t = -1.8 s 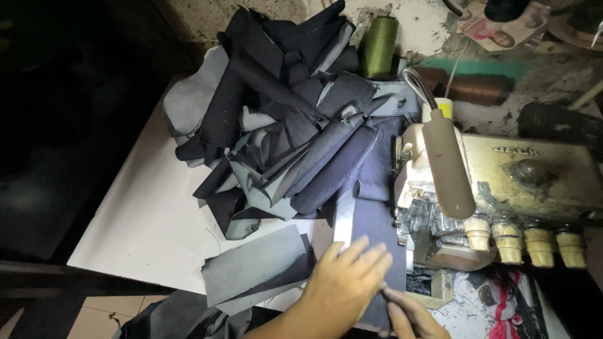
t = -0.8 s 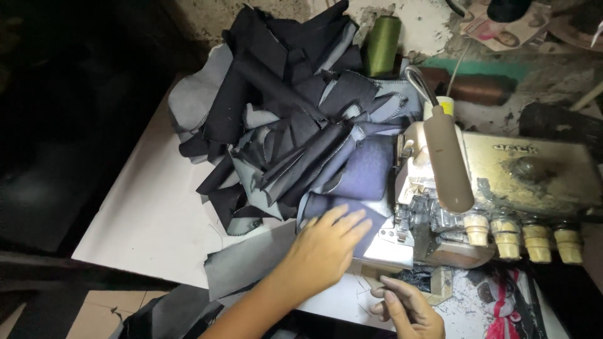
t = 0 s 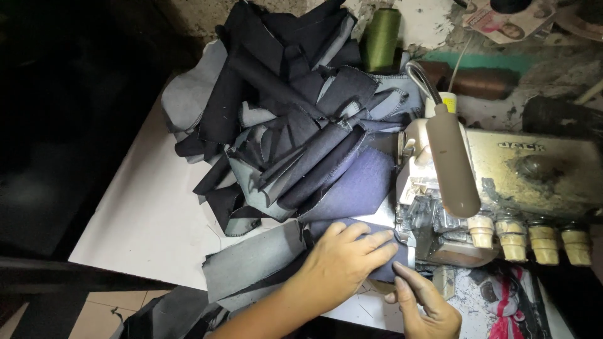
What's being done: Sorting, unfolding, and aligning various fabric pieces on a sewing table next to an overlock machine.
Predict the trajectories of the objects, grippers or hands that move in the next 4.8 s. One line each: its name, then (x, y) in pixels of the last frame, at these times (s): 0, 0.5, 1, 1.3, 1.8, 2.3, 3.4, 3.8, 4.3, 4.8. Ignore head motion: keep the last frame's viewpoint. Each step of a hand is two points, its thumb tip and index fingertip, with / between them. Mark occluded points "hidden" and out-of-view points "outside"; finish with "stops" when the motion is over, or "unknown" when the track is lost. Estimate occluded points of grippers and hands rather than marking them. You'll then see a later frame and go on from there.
navy denim fabric piece: (353, 243) (356, 245) (356, 242) (356, 241) (356, 233) (349, 214) (357, 195) stops
navy and grey denim strip: (253, 259) (253, 259) (253, 259) (253, 259) (253, 259) (253, 259) (242, 265) (337, 270) (167, 223) (248, 264)
left hand: (381, 262)/(394, 249) (383, 265)/(399, 245) (385, 256)/(396, 241) (389, 254)/(396, 238) (387, 241)/(394, 229) (388, 220)/(391, 209) (281, 262)/(280, 252) (355, 250)/(357, 251) (193, 243)/(202, 228) (254, 269)/(255, 263)
right hand: (399, 281)/(397, 265) (392, 287)/(394, 268) (399, 277)/(400, 258) (399, 274)/(396, 260) (399, 267)/(395, 254) (398, 265)/(399, 250) (374, 290)/(370, 279) (389, 292)/(399, 279) (378, 291)/(382, 275) (365, 290)/(367, 275)

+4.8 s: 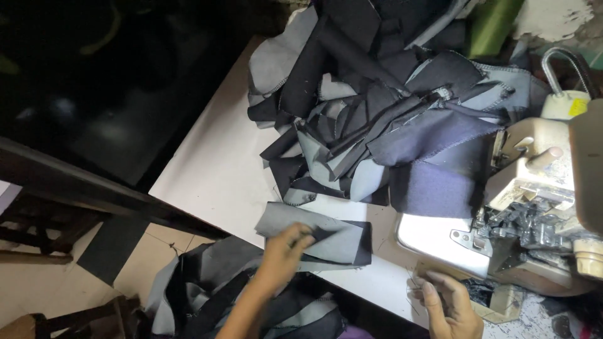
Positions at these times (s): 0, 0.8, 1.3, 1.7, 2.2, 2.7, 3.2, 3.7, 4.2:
dark denim fabric piece: (361, 245) (264, 193) (270, 196) (269, 196) (264, 189) (280, 189) (396, 247) (416, 241) (418, 236)
left hand: (311, 239)/(313, 234) (243, 193)/(245, 189) (249, 197)/(250, 192) (248, 197)/(250, 192) (242, 201)/(255, 203) (281, 203)/(279, 195) (418, 253)/(440, 231) (453, 268)/(474, 258) (456, 258)/(476, 251)
right hand: (426, 287)/(429, 273) (421, 286)/(419, 277) (422, 287)/(418, 277) (422, 286)/(418, 275) (423, 287)/(420, 279) (423, 288)/(421, 278) (462, 299)/(464, 281) (461, 301)/(460, 286) (467, 294)/(474, 275)

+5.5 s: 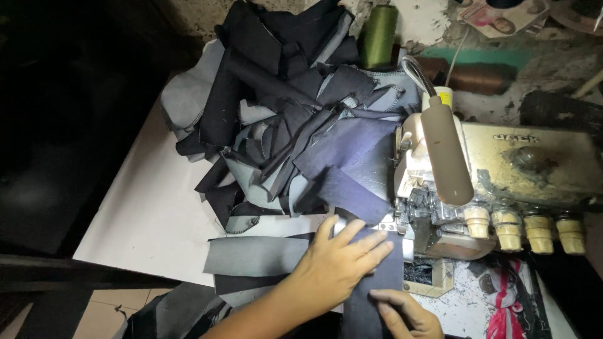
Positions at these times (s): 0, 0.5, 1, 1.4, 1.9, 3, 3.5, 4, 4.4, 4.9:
navy and grey denim strip: (254, 256) (254, 256) (254, 256) (254, 256) (250, 256) (375, 276) (378, 272) (376, 251) (370, 217) (357, 180)
dark denim fabric piece: (373, 278) (378, 261) (368, 181) (370, 169) (375, 164) stops
left hand: (373, 261)/(389, 242) (374, 258)/(381, 250) (378, 186)/(384, 162) (336, 162)/(354, 149) (280, 274)/(283, 262) (367, 255)/(384, 247) (387, 265)/(399, 237) (375, 268)/(385, 261) (380, 239)/(392, 219) (366, 198)/(360, 181)
right hand: (382, 304)/(373, 293) (388, 296)/(376, 287) (380, 278)/(369, 266) (377, 278)/(369, 269) (372, 282)/(365, 271) (378, 302)/(374, 290) (390, 307)/(390, 286) (389, 297)/(386, 283) (394, 279)/(390, 258) (391, 284)/(387, 271)

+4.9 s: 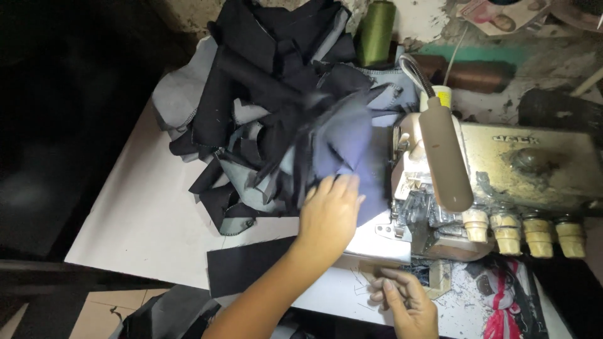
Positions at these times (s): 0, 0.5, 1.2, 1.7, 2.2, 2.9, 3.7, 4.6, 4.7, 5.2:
navy and grey denim strip: (353, 179) (337, 224) (348, 242) (344, 240) (344, 240) (353, 241) (352, 242) (350, 197) stops
dark denim fabric piece: (341, 132) (341, 132) (341, 132) (341, 132) (278, 188) stops
left hand: (362, 198)/(356, 181) (342, 242)/(371, 230) (367, 261)/(389, 247) (248, 274)/(254, 255) (261, 207)/(258, 198) (283, 247)/(301, 229) (374, 255)/(386, 242) (341, 207)/(360, 196) (311, 226)/(320, 215) (262, 280)/(264, 275)
right hand: (388, 285)/(383, 272) (386, 287)/(381, 273) (393, 284)/(393, 268) (365, 285)/(363, 265) (354, 290)/(350, 280) (404, 279)/(409, 270) (396, 279)/(397, 262) (395, 270)/(399, 248) (394, 270)/(399, 249) (390, 272)/(397, 248)

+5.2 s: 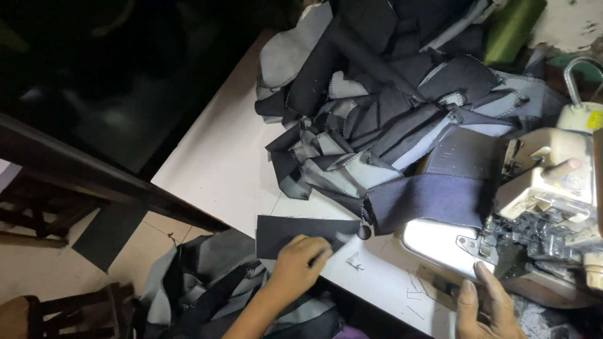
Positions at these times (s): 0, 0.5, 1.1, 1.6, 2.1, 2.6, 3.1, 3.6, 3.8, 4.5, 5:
dark rectangular denim piece: (303, 235) (311, 236) (313, 235) (313, 235) (336, 212) (447, 291) (438, 249) (436, 237) (440, 231) (446, 223) (443, 287)
grey-backed denim piece: (316, 259) (323, 240) stops
left hand: (326, 252)/(328, 248) (330, 246)/(336, 228) (342, 263)/(349, 232) (324, 227)/(323, 218) (305, 223)/(313, 226) (416, 286)/(456, 286) (478, 287)/(494, 276) (468, 269)/(486, 260) (464, 260)/(487, 254) (447, 210)/(441, 208) (450, 258)/(476, 259)
right hand: (470, 286)/(484, 265) (467, 285)/(482, 266) (468, 284)/(481, 265) (467, 282)/(481, 265) (475, 291)/(481, 272) (436, 311)/(439, 286) (470, 306)/(492, 293) (477, 298)/(481, 277) (479, 292)/(483, 272) (455, 300)/(457, 280) (430, 320)/(431, 303)

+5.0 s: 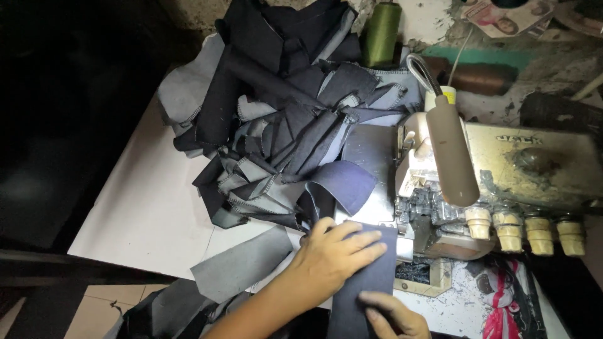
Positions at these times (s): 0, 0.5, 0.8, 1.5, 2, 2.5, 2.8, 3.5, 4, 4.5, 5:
navy and grey denim strip: (341, 184) (341, 184) (341, 184) (341, 184) (341, 184) (341, 184) (341, 184) (341, 184) (341, 184) (275, 180) (210, 181)
dark rectangular denim piece: (366, 278) (376, 266) (374, 248) (372, 191) (372, 151) stops
grey-backed denim piece: (241, 265) (241, 265) (241, 265) (241, 265) (241, 265) (211, 282) (220, 277) (206, 287) (322, 308) (334, 291) (327, 296)
left hand: (360, 251)/(381, 245) (369, 257)/(388, 252) (382, 279)/(389, 275) (386, 210)/(388, 186) (332, 191)/(363, 184) (261, 261)/(272, 257) (289, 264)/(300, 262) (201, 270)/(205, 249) (294, 310)/(304, 299) (235, 197)/(240, 193) (167, 179)/(148, 176)
right hand: (369, 311)/(366, 294) (388, 305)/(376, 293) (390, 301)/(382, 288) (383, 283)/(373, 267) (371, 280)/(362, 273) (371, 277)/(364, 271) (370, 278)/(363, 272) (371, 278)/(363, 271) (354, 263)/(354, 260) (348, 279)/(347, 265) (339, 281)/(345, 270)

